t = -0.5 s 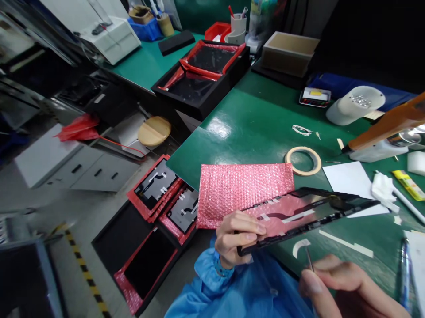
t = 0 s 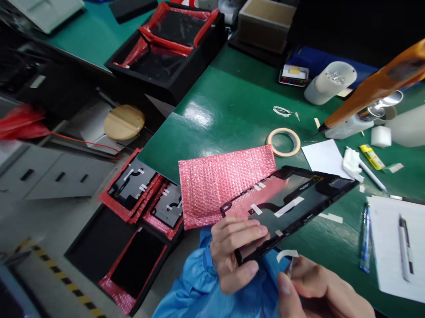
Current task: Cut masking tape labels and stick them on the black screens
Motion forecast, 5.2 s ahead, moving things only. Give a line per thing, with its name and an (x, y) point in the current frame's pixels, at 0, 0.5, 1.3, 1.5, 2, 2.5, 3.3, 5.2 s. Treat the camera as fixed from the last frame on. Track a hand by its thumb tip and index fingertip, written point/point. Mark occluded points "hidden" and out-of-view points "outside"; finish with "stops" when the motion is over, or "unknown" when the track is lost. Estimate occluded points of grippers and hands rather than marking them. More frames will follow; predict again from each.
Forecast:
metal tweezers: (290, 272) (276, 268) (273, 265) (274, 265) (274, 265) (275, 263) (321, 236) (290, 216)
small masking tape label: (287, 254) (272, 248) (269, 246) (268, 245) (268, 244) (268, 244) (263, 235) (260, 230)
right hand: (255, 270)/(278, 293) (266, 258)/(279, 290) (265, 253)/(279, 286) (265, 253)/(276, 281) (268, 253)/(282, 286) (269, 259)/(287, 290) (324, 239)/(311, 233) (289, 213)/(292, 212)

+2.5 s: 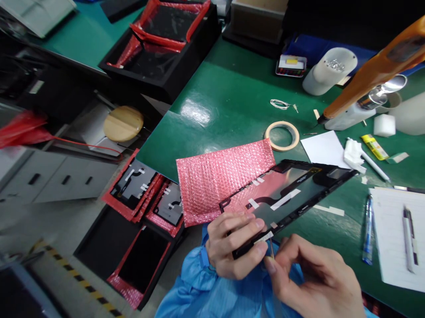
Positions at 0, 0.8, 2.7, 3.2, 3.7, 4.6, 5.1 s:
black tablet screen: (284, 202) (282, 194) (278, 195) (280, 190) (277, 188) (275, 188) (273, 187)
metal tweezers: (272, 256) (317, 228) (285, 209) (303, 188) (302, 191) (300, 187) (299, 185)
small masking tape label: (265, 238) (259, 229) (255, 224) (252, 219) (251, 217) (249, 213) (247, 210)
left hand: (257, 246)/(260, 250) (247, 241)/(258, 244) unknown
right hand: (266, 252)/(284, 283) (321, 231)/(307, 226) (284, 206)/(288, 205) (295, 186)/(292, 179) (284, 199)/(292, 179) (287, 200)/(292, 180) (286, 195)/(292, 179)

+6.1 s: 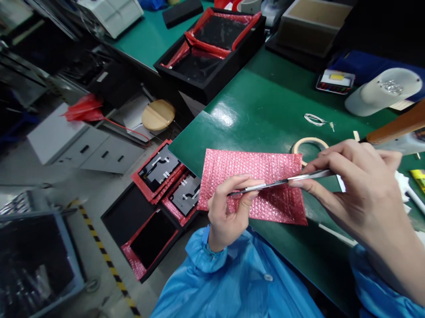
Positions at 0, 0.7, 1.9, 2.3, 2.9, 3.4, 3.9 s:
black tablet screen: (286, 183) (285, 182) (294, 202) (302, 198) (292, 179) (286, 182) (289, 194)
metal tweezers: (312, 176) (313, 177) (333, 218) outside (328, 167) (315, 170) (308, 174)
small masking tape label: (256, 187) (257, 187) (268, 219) (306, 259) (333, 236) (330, 240) (306, 238)
left hand: (256, 189)/(251, 175) (255, 188)/(242, 178) (265, 220)/(259, 222) (289, 245)/(293, 284) (321, 227)/(332, 264) (317, 227)/(328, 267) (301, 232)/(290, 245)
right hand: (292, 183)/(309, 172) (296, 180)/(307, 172) (317, 195)/(316, 199) (348, 211)/(353, 168) (294, 182)/(297, 174) (285, 195)/(291, 178) (270, 185)/(289, 181)

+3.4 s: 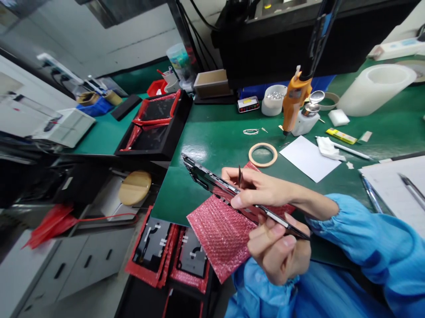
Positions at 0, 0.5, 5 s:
black tablet screen: (232, 194) (238, 202) (253, 200)
pink bubble wrap sleeve: (229, 225) (229, 225) (200, 225)
small masking tape label: (277, 219) (263, 228) hidden
left hand: (275, 212)/(290, 240) (267, 224)/(257, 241) (199, 241)/(199, 231)
right hand: (223, 209)/(236, 189) (211, 208)/(238, 191) (267, 187)/(267, 188)

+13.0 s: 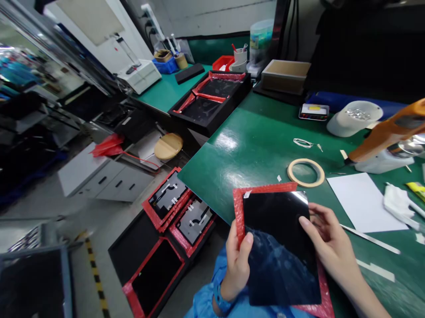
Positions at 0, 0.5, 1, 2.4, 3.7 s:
black tablet screen: (280, 247) (290, 252) (297, 254) (311, 275) (313, 279)
black tablet screen: (280, 247) (290, 252) (297, 254) (311, 275) (313, 279)
pink bubble wrap sleeve: (280, 246) (262, 219) (248, 206) stops
left hand: (245, 228)/(240, 217) (238, 202)/(218, 185) (224, 190)/(213, 178) (282, 260)/(274, 227) (288, 237)/(291, 239)
right hand: (297, 216)/(297, 209) (311, 221)/(301, 229) (313, 218)/(309, 228) (293, 226)/(284, 224) unknown

